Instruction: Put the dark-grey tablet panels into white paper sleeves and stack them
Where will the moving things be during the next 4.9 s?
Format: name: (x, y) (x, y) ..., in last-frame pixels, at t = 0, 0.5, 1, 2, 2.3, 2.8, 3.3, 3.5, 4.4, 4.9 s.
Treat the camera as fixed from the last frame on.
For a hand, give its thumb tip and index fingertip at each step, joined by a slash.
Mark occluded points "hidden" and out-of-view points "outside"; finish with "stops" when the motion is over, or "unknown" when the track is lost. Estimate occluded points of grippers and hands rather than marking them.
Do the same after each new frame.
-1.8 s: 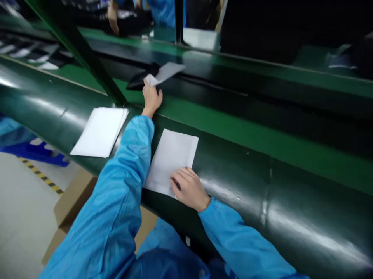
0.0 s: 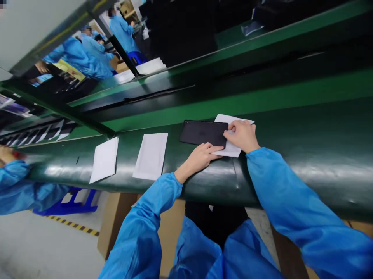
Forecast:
dark-grey tablet panel: (203, 133) (249, 105) (243, 106) (230, 113) (228, 114) (231, 112) (235, 114) (235, 115) (230, 121) (229, 120)
white paper sleeve: (232, 135) (189, 120) (194, 124) (186, 132) (189, 129) (184, 120) stops
left hand: (211, 155)/(222, 158) (185, 139)/(193, 137) (197, 141)/(198, 136) (200, 139)/(196, 145) (202, 137)/(198, 142) (197, 119)/(197, 124) (199, 121)/(198, 125) (200, 122)/(199, 125) (202, 119)/(201, 123) (202, 118)/(200, 125)
right hand: (226, 132)/(229, 131) (282, 107)/(274, 104) (274, 109)/(273, 109) (261, 109)/(262, 109) (261, 105)/(261, 110) (261, 110)/(263, 111) (262, 114)/(267, 111) (262, 116)/(266, 112) (254, 115)/(258, 114) (252, 115)/(257, 112)

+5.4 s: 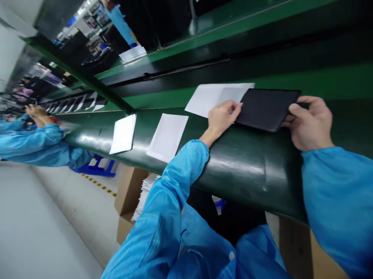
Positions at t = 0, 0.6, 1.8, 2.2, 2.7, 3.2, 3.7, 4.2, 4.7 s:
white paper sleeve: (217, 98) (240, 113) (233, 114) (188, 134) (169, 136) (173, 146) (189, 129) (184, 128) (169, 135)
white paper sleeve with panel inside: (167, 137) (167, 137) (167, 137) (167, 137) (167, 137) (179, 151) (189, 126) (186, 130) (170, 137)
left hand: (240, 102)/(235, 111) (276, 129)/(267, 132) (216, 118)/(212, 111) (168, 146)/(165, 134) (154, 144)/(150, 137) (163, 146)/(162, 146) (169, 145)/(170, 136) (170, 146)/(171, 141) (165, 140)/(165, 140)
right hand: (281, 105)/(295, 101) (257, 129)/(270, 112) (242, 139)/(244, 124) (242, 145)/(236, 136) (202, 152)/(192, 143) (176, 150)/(177, 145) (187, 143)/(191, 140) (184, 143)/(189, 137) (174, 153)/(183, 148)

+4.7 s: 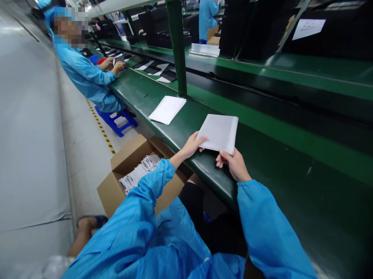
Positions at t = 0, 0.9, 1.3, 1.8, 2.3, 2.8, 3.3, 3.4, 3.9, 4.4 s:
white paper sleeve: (218, 133) (218, 134) (218, 134) (222, 133) (224, 134) (224, 135) stops
white paper sleeve with panel inside: (220, 135) (219, 137) (219, 137) (224, 136) (226, 137) (227, 139) (228, 138) (229, 138) (232, 139) (232, 140)
left hand: (210, 135)/(206, 135) (208, 134)/(205, 135) (204, 131)/(201, 131) (201, 126)/(203, 136) (204, 128)/(199, 141) (205, 129)/(200, 142) (204, 131)/(197, 135) stops
right hand: (219, 149)/(221, 150) (219, 149)/(218, 157) (219, 149)/(218, 156) (219, 149)/(218, 156) (218, 150)/(217, 158) (221, 149)/(213, 159) (217, 150)/(213, 162) stops

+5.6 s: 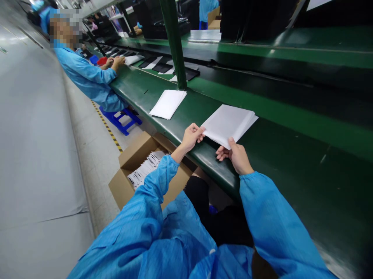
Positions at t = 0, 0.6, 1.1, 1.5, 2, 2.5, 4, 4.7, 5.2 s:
white paper sleeve: (227, 125) (228, 125) (229, 124) (230, 125) (231, 124) (231, 124) (228, 124) (221, 124) (196, 128)
white paper sleeve with panel inside: (231, 128) (231, 128) (231, 127) (231, 127) (232, 126) (232, 126) (230, 127) (223, 127) (196, 130)
left hand: (208, 125)/(197, 130) (206, 124)/(203, 126) (205, 123)/(204, 126) (206, 124)/(205, 124) (207, 127)/(208, 128) (207, 125)/(205, 130) (215, 127)/(210, 141) (208, 125)/(202, 138) (184, 133)/(178, 142)
right hand: (229, 136)/(219, 151) (230, 135)/(220, 150) (237, 132)/(223, 145) (234, 132)/(223, 146) (230, 135)/(223, 146) (223, 139)/(223, 146) (220, 140)/(220, 148) (225, 138)/(220, 148) (212, 144)/(214, 154)

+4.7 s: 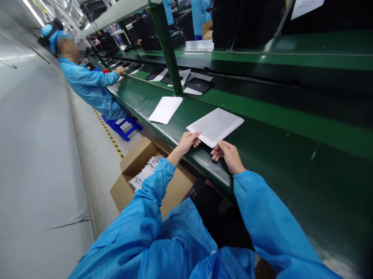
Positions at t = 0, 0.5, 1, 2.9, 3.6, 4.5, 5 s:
white paper sleeve: (215, 126) (191, 131) (188, 130) hidden (184, 129) stops
white paper sleeve with panel inside: (216, 129) (193, 133) (189, 132) hidden hidden hidden hidden
dark-grey tablet panel: (199, 84) (199, 84) (199, 84) (260, 114) (300, 140) (338, 140) (317, 145)
white paper sleeve: (195, 89) (195, 89) (195, 89) hidden (255, 134) (248, 119) (244, 116)
left hand: (203, 128)/(198, 140) (181, 137)/(175, 145) (177, 137)/(172, 149) unknown
right hand: (217, 139)/(215, 149) (207, 145)/(210, 155) (205, 151)/(208, 158) (278, 116)/(271, 124) (306, 151)/(313, 146) (347, 159)/(352, 156) (328, 163)/(336, 157)

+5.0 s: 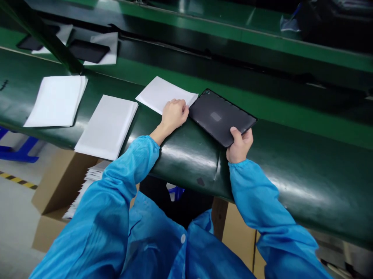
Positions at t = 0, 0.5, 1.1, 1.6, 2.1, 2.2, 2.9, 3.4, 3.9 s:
dark-grey tablet panel: (222, 117) (213, 122) (209, 124) (205, 132) hidden hidden hidden hidden hidden
white paper sleeve: (164, 97) (161, 99) (176, 99) (187, 111) (198, 111) (206, 108) (222, 100) (82, 134) (84, 132)
left hand: (186, 107)/(184, 112) (188, 107)/(185, 113) (203, 116)/(195, 120) (214, 129)/(203, 133) (217, 154)/(212, 142) (216, 146)/(209, 137) (212, 125)/(203, 122) (86, 149)/(107, 138) (84, 139)/(91, 133)
right hand: (231, 127)/(235, 119) (229, 128)/(232, 124) (221, 127)/(224, 122) (216, 134)/(211, 134) (210, 132)/(214, 128) (216, 127)/(219, 125) (213, 134)/(214, 130) (206, 141)/(205, 142) (149, 139)/(151, 139)

